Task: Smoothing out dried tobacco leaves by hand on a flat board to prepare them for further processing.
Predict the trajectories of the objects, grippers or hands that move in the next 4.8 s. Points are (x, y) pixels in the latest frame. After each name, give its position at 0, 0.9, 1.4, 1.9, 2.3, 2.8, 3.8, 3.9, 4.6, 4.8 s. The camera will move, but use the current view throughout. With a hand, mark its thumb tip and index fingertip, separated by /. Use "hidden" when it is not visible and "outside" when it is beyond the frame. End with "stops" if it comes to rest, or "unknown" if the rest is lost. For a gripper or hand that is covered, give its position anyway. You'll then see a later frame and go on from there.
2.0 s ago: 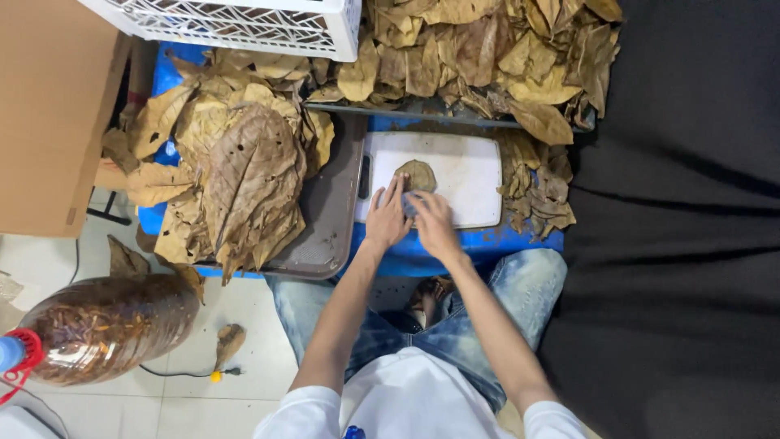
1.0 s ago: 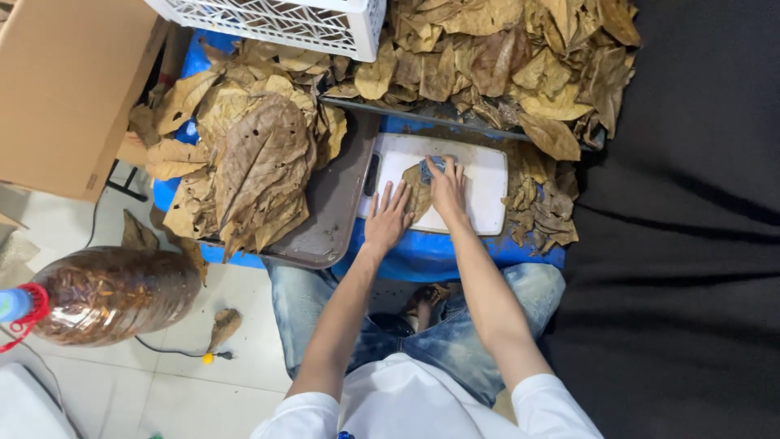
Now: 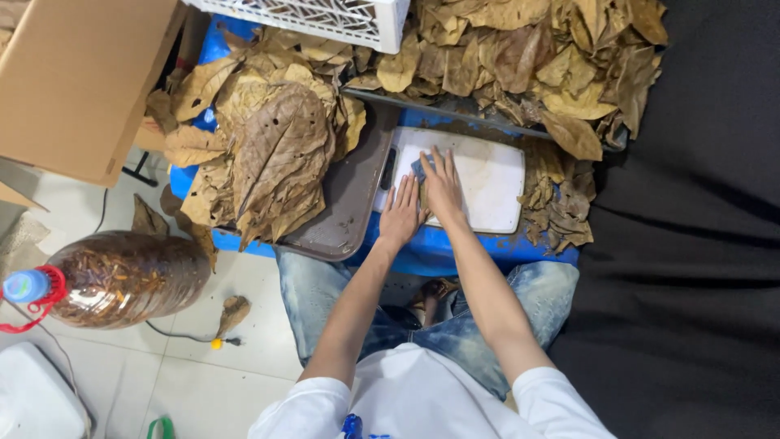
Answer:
small olive-brown tobacco leaf: (423, 189) (435, 187) (425, 190) (443, 189) (424, 193) (436, 187) (428, 187) (430, 189) (433, 186) (429, 191)
blue-gray smoothing pad: (424, 168) (429, 193) (426, 158) (433, 206) (427, 172) (440, 195) (443, 176) (444, 186) (433, 185) (437, 162)
right hand: (429, 182)/(422, 154) (431, 204)/(426, 177) (431, 168)/(428, 143) (435, 216)/(429, 191) (430, 185)/(425, 155) (448, 203)/(441, 178) (446, 192)/(436, 166) (448, 202)/(435, 177) (437, 202)/(429, 171) (438, 180)/(432, 148)

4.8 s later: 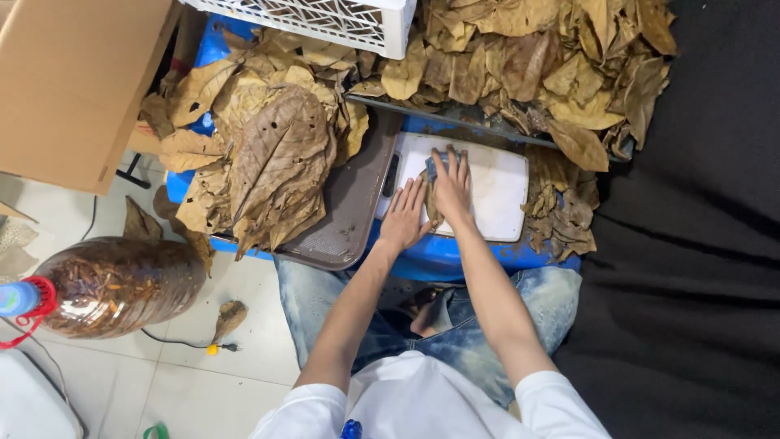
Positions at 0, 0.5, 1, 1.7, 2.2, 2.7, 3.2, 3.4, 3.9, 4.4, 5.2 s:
blue-gray smoothing pad: (439, 166) (441, 211) (436, 171) (437, 212) (430, 165) (434, 182) (453, 224) (486, 214) (441, 175) (463, 191) (445, 187)
left hand: (436, 224)/(424, 186) (435, 224)/(429, 187) (438, 224)/(423, 184) (432, 227)/(424, 183) (437, 224)/(422, 182) (434, 223)/(427, 191) (426, 212)/(433, 188) (429, 210)/(432, 194) (430, 213)/(432, 193) (430, 213)/(436, 193) (424, 211)/(433, 202)
right hand: (440, 184)/(434, 152) (449, 218)/(440, 193) (436, 189)/(431, 155) (439, 226)/(431, 199) (432, 180)/(426, 148) (442, 202)/(434, 172) (465, 242)/(451, 218) (488, 231)/(485, 203) (443, 195)/(431, 164) (463, 207)/(451, 180) (450, 206)/(435, 181)

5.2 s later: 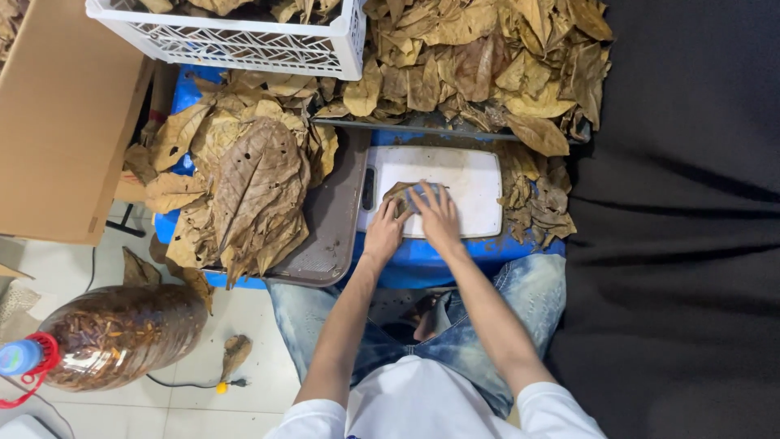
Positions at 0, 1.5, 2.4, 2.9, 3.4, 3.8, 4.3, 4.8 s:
blue-gray smoothing pad: (420, 196) (435, 185) (416, 195) (461, 181) (419, 215) (444, 196) (415, 212) (436, 206)
left hand: (404, 222)/(411, 212) (407, 223)/(406, 198) (409, 224)/(398, 192) (409, 223)/(408, 201) (406, 226)/(402, 205) (407, 224)/(409, 215) (406, 227)/(414, 223) (400, 227)/(409, 212)
right hand: (428, 213)/(409, 191) (435, 199)/(428, 175) (415, 209)/(404, 184) (460, 192)/(457, 169) (423, 230)/(410, 203) (455, 210)/(434, 191) (432, 222)/(409, 205) (449, 217)/(424, 205)

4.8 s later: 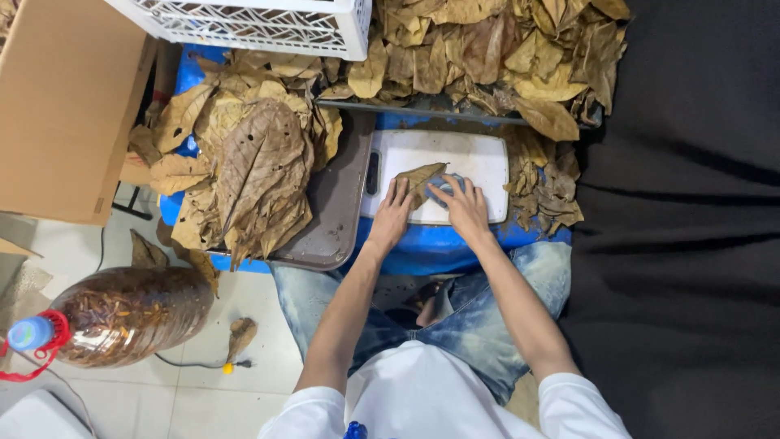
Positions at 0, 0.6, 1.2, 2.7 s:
blue-gray smoothing pad: (442, 189) (422, 196) (444, 176) (450, 175)
left hand: (405, 210)/(414, 195) (409, 210)/(422, 206) (408, 211)/(428, 202) (427, 221)/(433, 195)
right hand: (455, 200)/(430, 188) (438, 206)/(416, 189) (454, 191)/(434, 171) (458, 192)/(445, 162)

